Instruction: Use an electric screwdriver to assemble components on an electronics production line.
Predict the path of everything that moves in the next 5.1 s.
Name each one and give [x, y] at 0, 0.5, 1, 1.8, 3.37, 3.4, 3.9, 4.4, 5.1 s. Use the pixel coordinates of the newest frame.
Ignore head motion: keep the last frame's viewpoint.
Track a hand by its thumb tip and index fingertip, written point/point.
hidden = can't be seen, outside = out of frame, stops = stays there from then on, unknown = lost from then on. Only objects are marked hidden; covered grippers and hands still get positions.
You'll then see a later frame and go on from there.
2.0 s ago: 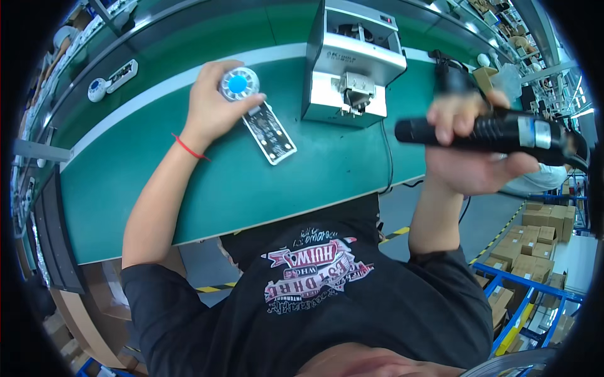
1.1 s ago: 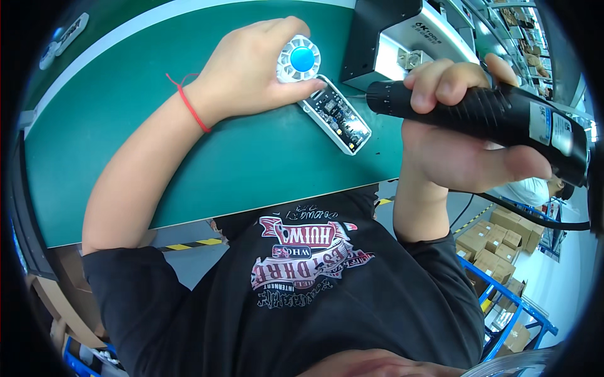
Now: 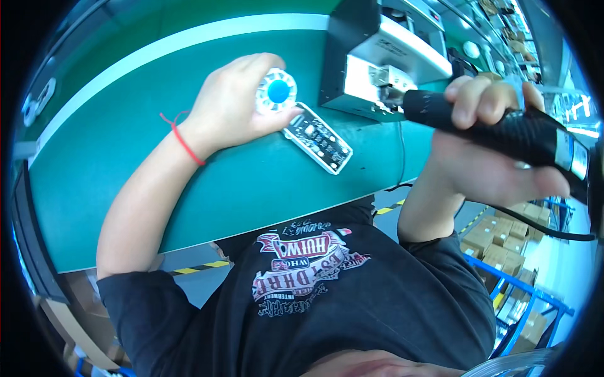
black electric screwdriver: [500, 130] [487, 122] [462, 149] [489, 156] [403, 94] [405, 90] [499, 142] [462, 167] [445, 160]
white handheld fan with blue cap: [302, 121] [300, 118] [297, 110] [299, 110] [302, 109] [302, 108] [292, 105] stops
left hand: [286, 105]/[284, 68] [291, 104]/[279, 66] [287, 97]/[273, 60] [287, 95]/[276, 58] [288, 96]/[281, 57] [286, 99]/[278, 60] [281, 91]/[267, 56] [286, 90]/[268, 55] [289, 91]/[275, 51]
right hand: [551, 205]/[532, 84] [541, 222]/[534, 94] [517, 213]/[468, 85] [535, 228]/[519, 115] [503, 179]/[374, 26] [501, 176]/[375, 31] [529, 213]/[520, 96] [520, 238]/[484, 91] [509, 235]/[449, 87]

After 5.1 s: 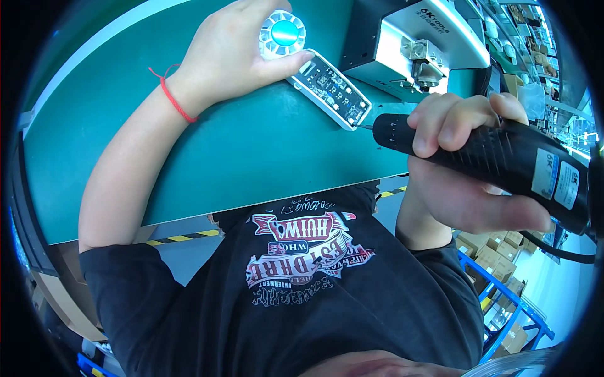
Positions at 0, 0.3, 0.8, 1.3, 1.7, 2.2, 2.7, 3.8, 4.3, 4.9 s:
black electric screwdriver: [486, 156] [477, 154] [502, 173] [489, 184] [477, 175] [466, 177] [463, 175] [450, 166] [514, 159] [466, 149]
white handheld fan with blue cap: [313, 72] [315, 75] [318, 79] [321, 80] [317, 80] [305, 82] [307, 82] [304, 83] [289, 100] hidden
left hand: [307, 56]/[296, 10] [300, 56]/[285, 18] [298, 56]/[286, 16] [301, 57]/[295, 17] [309, 58]/[292, 22] [304, 60]/[284, 29] [306, 61]/[285, 30] [313, 70]/[288, 40] [286, 70]/[277, 34] outside
right hand: [532, 249]/[504, 78] [519, 242]/[475, 81] [542, 245]/[545, 140] [523, 267]/[529, 133] [518, 266]/[512, 115] [510, 275]/[512, 116] [508, 279]/[509, 124] [507, 271]/[478, 141] [552, 205]/[546, 132] [494, 152]/[482, 128]

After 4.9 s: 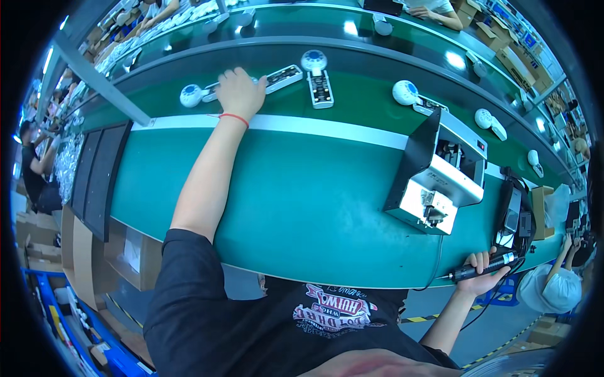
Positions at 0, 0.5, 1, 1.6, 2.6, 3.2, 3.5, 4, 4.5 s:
black electric screwdriver: [483, 267] [477, 268] [499, 255] [491, 233] [456, 243] [452, 226] [498, 253] [475, 245] [433, 231]
white handheld fan with blue cap: [269, 83] [236, 94] [236, 94] [236, 94] [236, 94] [236, 94] [236, 94] [236, 94] hidden
white handheld fan with blue cap: [317, 77] [328, 88] [378, 220] [381, 217] [378, 223] [382, 220] [377, 226] [376, 221] [373, 220]
left hand: [268, 80]/[241, 82] [306, 69]/[296, 49] [369, 192]/[359, 162] [382, 205]/[381, 174] [379, 208]/[379, 178] [382, 208]/[381, 179] [376, 210]/[376, 182] [377, 204]/[373, 175] [377, 199]/[374, 171]
right hand: [508, 265]/[497, 247] [505, 266]/[494, 240] [517, 299]/[516, 216] [519, 272]/[502, 196] [493, 290]/[466, 204] [493, 279]/[455, 199] [518, 306]/[513, 223] [514, 285]/[484, 205] [479, 272]/[430, 189]

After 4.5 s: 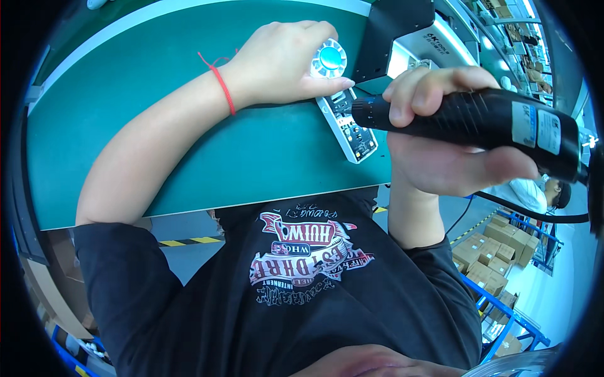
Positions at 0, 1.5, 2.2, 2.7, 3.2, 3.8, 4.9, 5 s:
black electric screwdriver: [467, 118] [490, 152] [521, 158] [484, 178] [475, 186] [458, 159] [462, 159] [457, 160]
white handheld fan with blue cap: [340, 101] [332, 85] [329, 87] [331, 87] [335, 96] hidden hidden hidden
left hand: [334, 74]/[327, 38] [337, 70]/[324, 32] [331, 61]/[318, 26] [334, 65]/[317, 29] [323, 72]/[311, 39] outside unknown
right hand: [523, 188]/[472, 48] [526, 204]/[493, 97] [544, 216]/[538, 100] [517, 244]/[500, 122] [500, 245]/[475, 131] [483, 156]/[470, 138] stops

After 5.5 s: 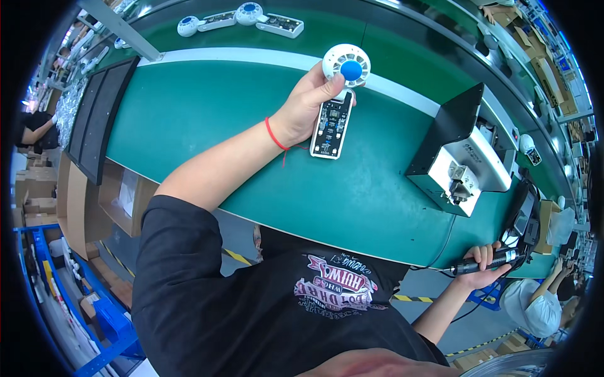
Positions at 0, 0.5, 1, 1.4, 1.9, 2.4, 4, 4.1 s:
white handheld fan with blue cap: [338, 101] [333, 81] [341, 40] [295, 4] [155, 3] stops
left hand: [339, 74]/[351, 67] [335, 77]/[344, 65] [335, 37]/[319, 15] [289, 9]/[268, 5] [379, 33]/[374, 34] [367, 6]/[363, 8] outside outside

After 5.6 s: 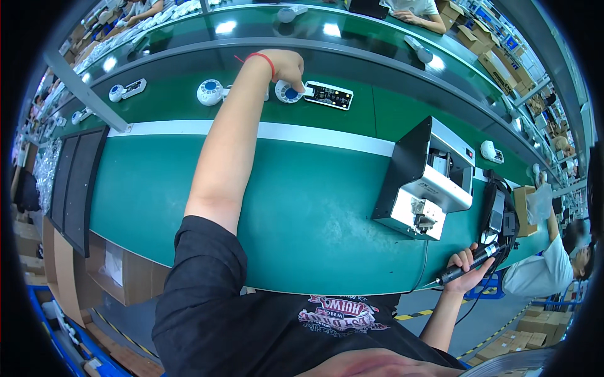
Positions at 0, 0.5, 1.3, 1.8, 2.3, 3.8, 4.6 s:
black electric screwdriver: [467, 265] [469, 266] [470, 265] [471, 267] [472, 266] [465, 257] [481, 227]
round white fan head with loose wires: hidden hidden hidden hidden [302, 20] [362, 172] [365, 208]
left hand: [306, 87]/[297, 78] [335, 40]/[320, 42] [329, 22]/[336, 25] [308, 18]/[317, 22] [287, 23]/[300, 22] [361, 197]/[360, 156] [360, 229]/[372, 196]
right hand: [493, 258]/[479, 247] [492, 260]/[478, 248] [497, 261]/[479, 248] [496, 259]/[479, 247] [497, 258]/[480, 245] [490, 252]/[477, 239] [508, 271]/[493, 200]

